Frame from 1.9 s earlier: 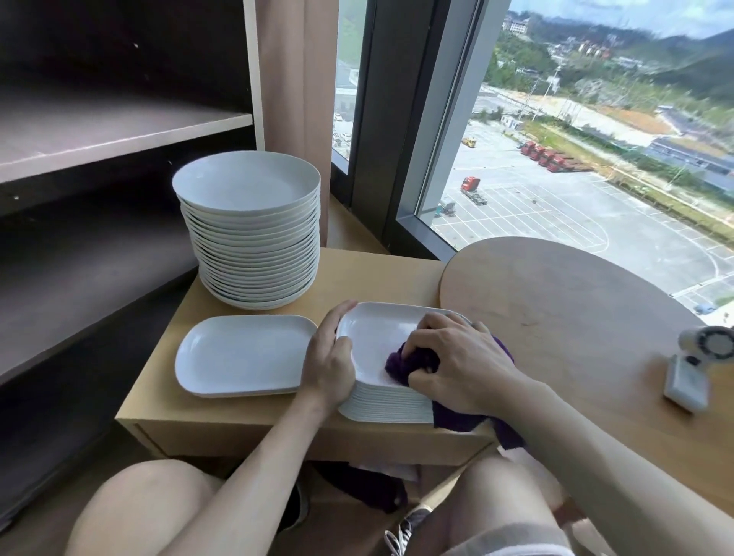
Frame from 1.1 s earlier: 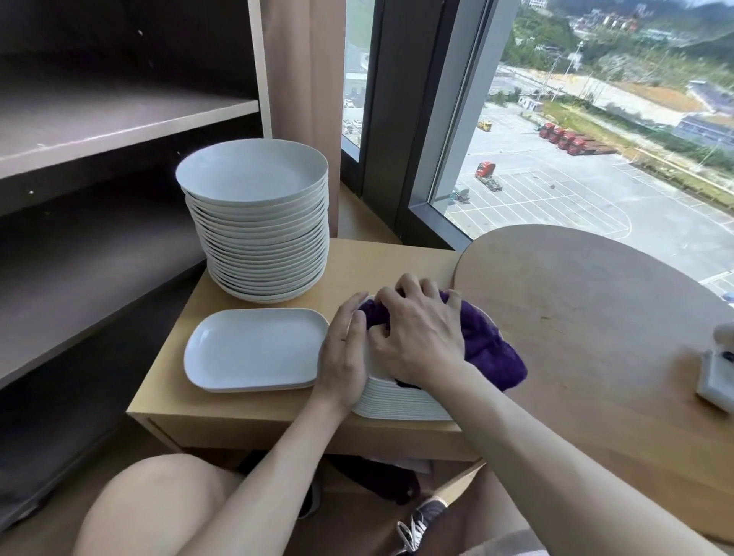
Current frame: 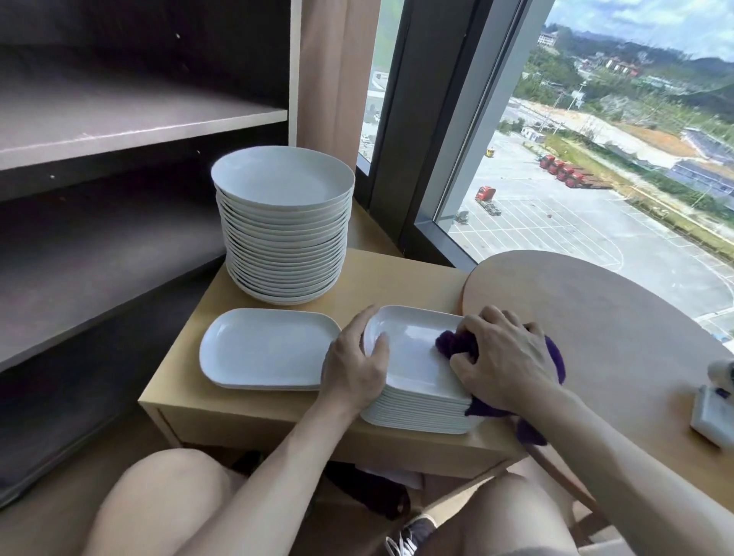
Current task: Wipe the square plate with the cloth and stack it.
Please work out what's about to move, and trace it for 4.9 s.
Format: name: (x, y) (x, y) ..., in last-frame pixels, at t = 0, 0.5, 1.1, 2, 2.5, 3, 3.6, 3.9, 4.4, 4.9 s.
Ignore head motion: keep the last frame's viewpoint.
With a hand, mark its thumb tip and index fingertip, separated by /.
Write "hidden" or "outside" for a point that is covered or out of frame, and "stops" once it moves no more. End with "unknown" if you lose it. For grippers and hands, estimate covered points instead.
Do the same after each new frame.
purple cloth: (502, 373) (482, 351) (464, 372) (486, 351) (466, 358) (481, 389) (476, 376) (472, 372) stops
white rounded rectangular plate: (430, 352) (430, 352) (430, 352) (430, 352) (430, 352) (430, 352) (430, 351) (433, 347) (434, 345) (412, 328)
left hand: (383, 333)/(380, 303) (372, 316)/(386, 301) (375, 329)/(389, 306) (376, 317)/(387, 304) (379, 311)/(390, 304) (379, 337)/(390, 313) (381, 312)/(391, 316) (383, 302)/(381, 331) (388, 294)/(394, 320) (351, 299)/(373, 278)
right hand: (456, 350)/(457, 339) (416, 328)/(406, 305) (411, 374)/(394, 362) (426, 329)/(417, 311) (388, 358)/(377, 339) (453, 381)/(442, 369) (455, 375)/(450, 345) (469, 382)/(459, 349) (466, 376)/(458, 347) (467, 373)/(460, 343)

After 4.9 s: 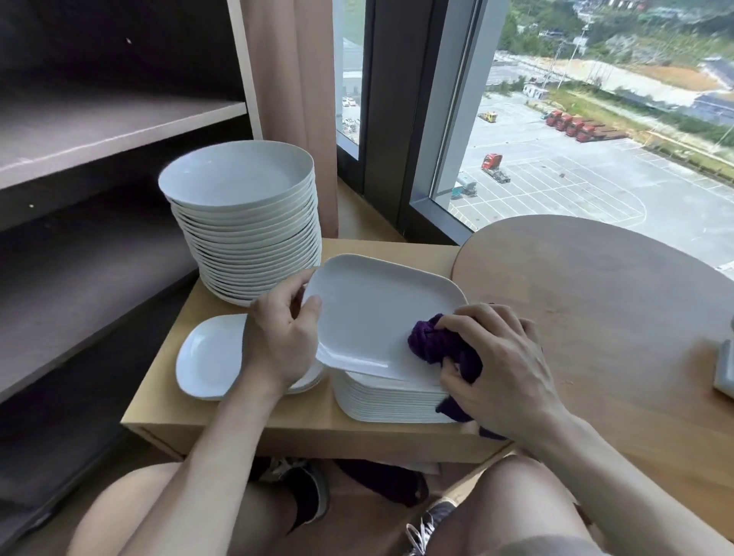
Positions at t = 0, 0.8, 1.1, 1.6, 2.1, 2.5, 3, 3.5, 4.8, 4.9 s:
purple cloth: (454, 353) (450, 355) (455, 350) (456, 351) (470, 352) (433, 343) (439, 369) (495, 360) (459, 388) (479, 377)
white rounded rectangular plate: (384, 319) (252, 349) (254, 348) (246, 352) stops
left hand: (313, 296)/(335, 271) (173, 359)/(185, 341) (199, 345)/(179, 348) (377, 357)/(361, 298) (377, 352)/(352, 298) (346, 331)/(358, 307) (333, 318)/(364, 316) (350, 344)/(356, 298) (341, 328)/(355, 298) (341, 328)/(355, 297)
right hand: (449, 361)/(440, 328) (444, 361)/(435, 333) (447, 354)/(441, 325) (442, 343)/(450, 317) (433, 321)/(448, 307) (355, 323)/(359, 307) (366, 359)/(354, 352) (454, 322)/(464, 320) (416, 365)/(419, 357) (436, 353)/(443, 344)

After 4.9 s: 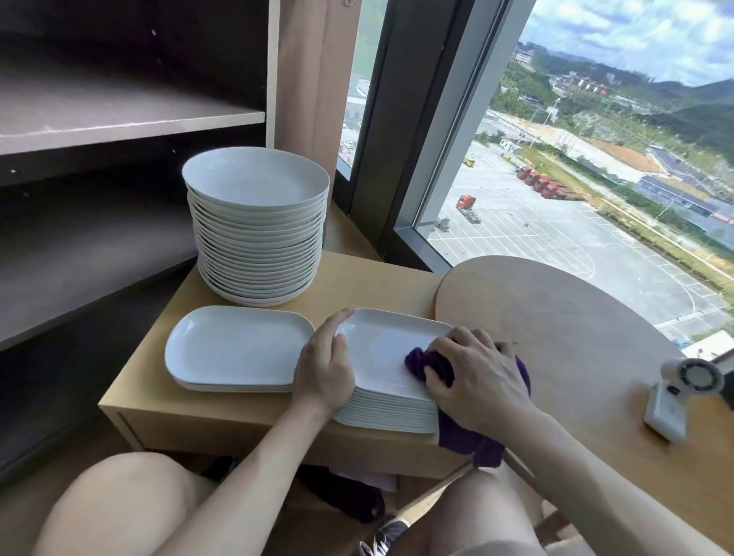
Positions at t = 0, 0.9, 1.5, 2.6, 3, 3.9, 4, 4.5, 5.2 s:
purple cloth: (459, 390) (433, 365) (455, 393) (447, 371) (426, 373) (428, 370) (427, 369) (428, 365) (430, 371)
white rounded rectangular plate: (401, 353) (401, 353) (401, 353) (401, 353) (401, 353) (406, 350) (404, 348) (415, 336) (322, 300)
left hand: (339, 333)/(354, 306) (346, 320)/(362, 311) (348, 344)/(358, 315) (347, 329)/(359, 312) (341, 342)/(359, 312) (365, 322)/(351, 325) (362, 321)/(352, 322) (368, 305)/(373, 289) (257, 274)/(275, 258)
right hand: (424, 365)/(429, 359) (352, 341)/(340, 336) (424, 358)/(423, 358) (364, 355)/(359, 351) (407, 385)/(418, 319) (417, 375)/(426, 344) (418, 374)/(426, 345) (409, 384)/(428, 333) (412, 383)/(418, 338)

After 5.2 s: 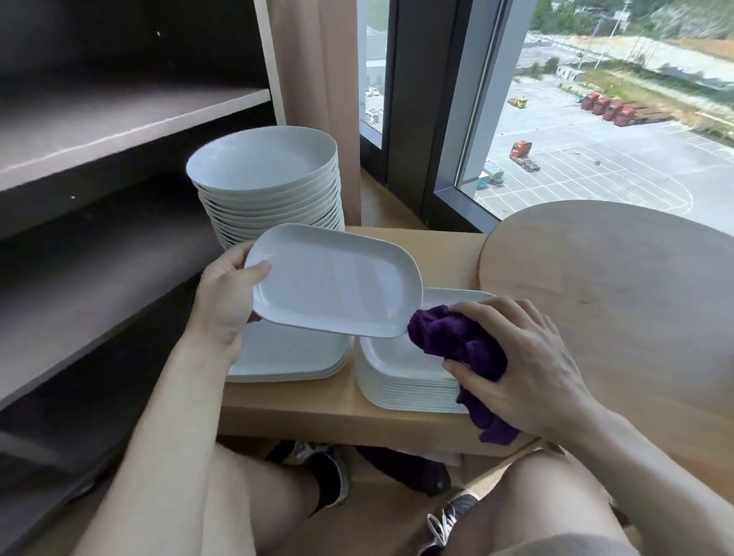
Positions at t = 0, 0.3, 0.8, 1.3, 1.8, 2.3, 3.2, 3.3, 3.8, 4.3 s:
purple cloth: (468, 347) (463, 349) (462, 351) (492, 337) (491, 347) (457, 341) (449, 378) (458, 376) (491, 348) (453, 346)
white rounded rectangular plate: (334, 281) (282, 292) (274, 319) (284, 328) (269, 334) stops
left hand: (268, 262)/(282, 242) (212, 275)/(230, 258) (203, 310)/(217, 292) (229, 316)/(212, 323) (383, 334)/(375, 285) (370, 337)/(373, 288) (375, 306)/(384, 297) (378, 320)/(383, 295) (376, 323)/(372, 287) (374, 304)/(372, 277)
right hand: (447, 363)/(452, 311) (447, 362)/(449, 309) (446, 361)/(448, 311) (472, 327)/(486, 289) (479, 311)/(491, 307) (415, 306)/(430, 289) (397, 359)/(401, 339) (421, 358)/(428, 342) (456, 315)/(470, 303) (374, 318)/(375, 295)

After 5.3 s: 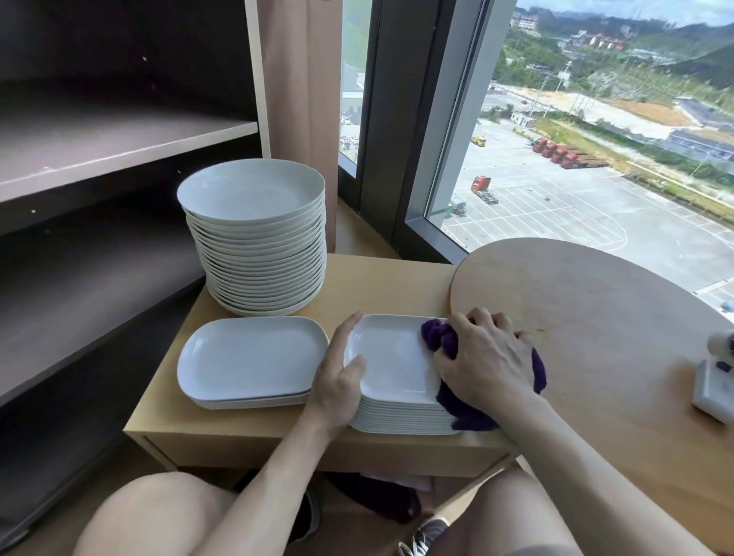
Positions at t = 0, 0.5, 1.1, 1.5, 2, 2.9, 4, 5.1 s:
purple cloth: (473, 373) (433, 371) (476, 411) (483, 369) (434, 378) (454, 385) (465, 369) (455, 375)
white rounded rectangular plate: (413, 359) (413, 359) (413, 359) (413, 359) (413, 359) (413, 359) (413, 359) (288, 320)
left hand: (362, 356)/(363, 312) (356, 331)/(363, 317) (356, 344)/(366, 323) (357, 335)/(363, 319) (353, 330)/(370, 324) (359, 317)/(368, 328) (319, 323)/(339, 326) (214, 303)/(226, 299)
right hand: (440, 343)/(447, 329) (360, 353)/(358, 331) (437, 376)/(438, 365) (443, 342)/(447, 327) (358, 359)/(363, 338) (437, 381)/(441, 347) (453, 359)/(449, 333) (444, 370)/(439, 341)

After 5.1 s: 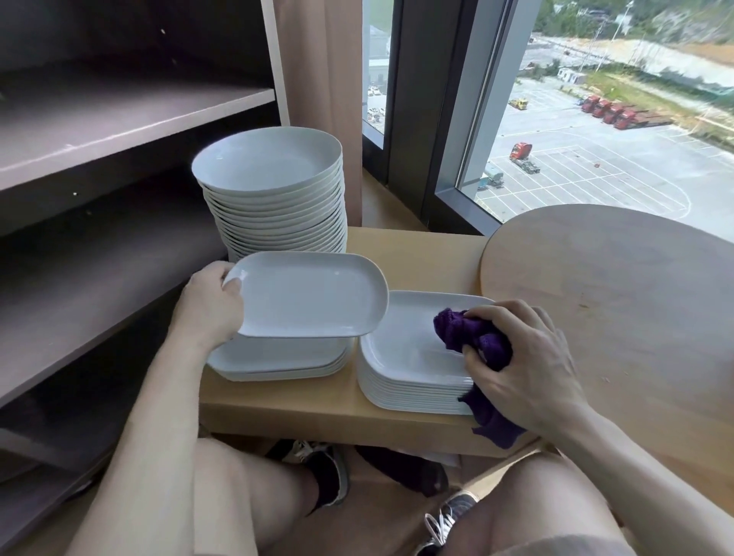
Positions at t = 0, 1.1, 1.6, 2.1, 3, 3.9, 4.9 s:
purple cloth: (482, 353) (483, 353) (519, 348) (499, 356) (448, 356) (500, 346) (482, 375)
white rounded rectangular plate: (305, 295) (281, 329) stops
left hand: (233, 277)/(245, 274) (269, 285)/(261, 275) (385, 326)/(363, 301) (424, 388)/(384, 289) (422, 391)/(391, 288) stops
right hand: (470, 348)/(465, 317) (469, 342)/(468, 310) (511, 317)/(509, 295) (482, 333)/(486, 312) (376, 330)/(370, 331) (450, 312)/(457, 304) (422, 362)/(437, 352)

